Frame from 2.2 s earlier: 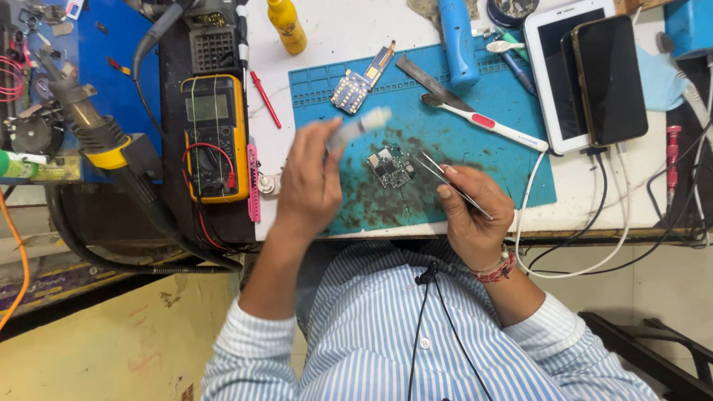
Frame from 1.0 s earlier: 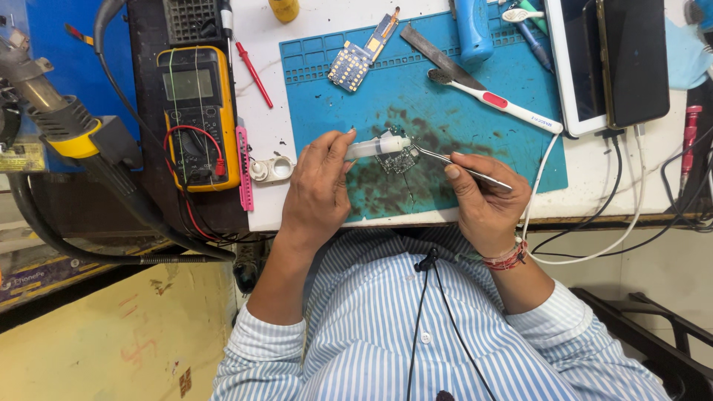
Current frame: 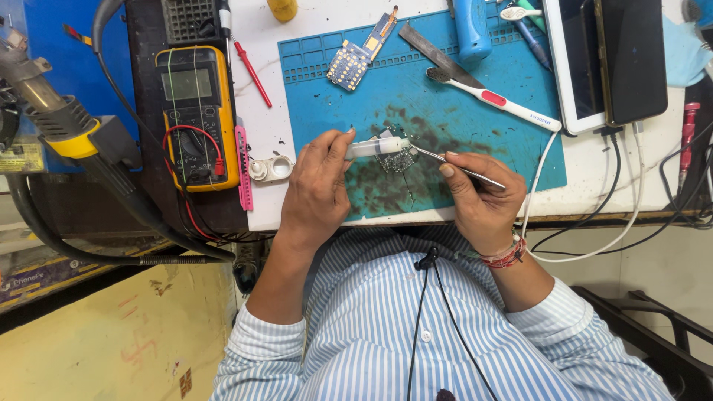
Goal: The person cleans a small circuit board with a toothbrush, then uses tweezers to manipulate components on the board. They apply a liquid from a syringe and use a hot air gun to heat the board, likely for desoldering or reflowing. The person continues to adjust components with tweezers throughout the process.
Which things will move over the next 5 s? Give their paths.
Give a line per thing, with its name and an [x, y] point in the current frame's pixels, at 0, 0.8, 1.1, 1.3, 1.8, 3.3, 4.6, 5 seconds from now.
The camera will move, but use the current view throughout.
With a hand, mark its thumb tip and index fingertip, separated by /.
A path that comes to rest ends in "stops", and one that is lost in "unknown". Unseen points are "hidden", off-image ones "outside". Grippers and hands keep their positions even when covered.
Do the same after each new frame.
clear plastic syringe: [371, 147] [370, 145] [337, 106] [335, 115] stops
metal tweezers: [459, 167] [460, 165] [457, 166] [456, 166] [455, 170] [438, 174] [448, 180] [448, 180]
left hand: [344, 164]/[351, 129] [344, 162]/[347, 127] [329, 138]/[309, 104] [370, 154]/[348, 122] [401, 182]/[375, 138] [397, 186]/[376, 138] [395, 189]/[383, 154] [395, 187]/[382, 154]
right hand: [446, 169]/[450, 155] [448, 166]/[453, 153] [445, 167]/[449, 154] [443, 166]/[448, 154] [439, 166]/[445, 160] [425, 169]/[432, 165] [437, 177]/[440, 166] [436, 178]/[438, 166]

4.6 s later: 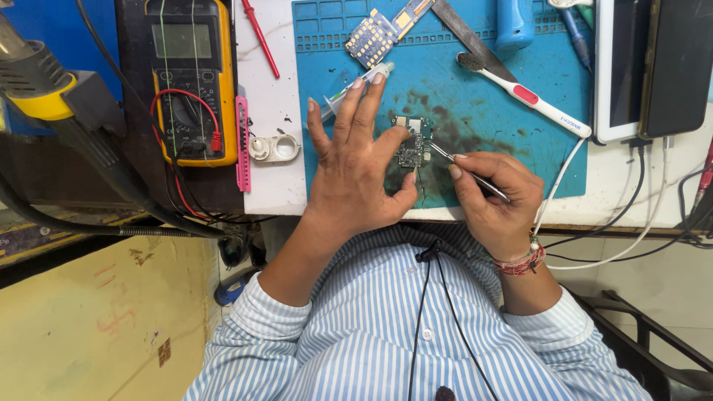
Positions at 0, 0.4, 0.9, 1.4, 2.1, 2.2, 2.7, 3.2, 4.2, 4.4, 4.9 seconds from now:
metal tweezers: [469, 173] [469, 173] [467, 172] [481, 166] [481, 163] [484, 165] [469, 175] [464, 173] stops
right hand: [457, 168]/[462, 157] [456, 169]/[461, 157] [454, 168]/[459, 157] [466, 161]/[472, 151] [471, 159]/[480, 149] [471, 160]/[480, 150] [458, 169]/[464, 159] [451, 169]/[458, 159] stops

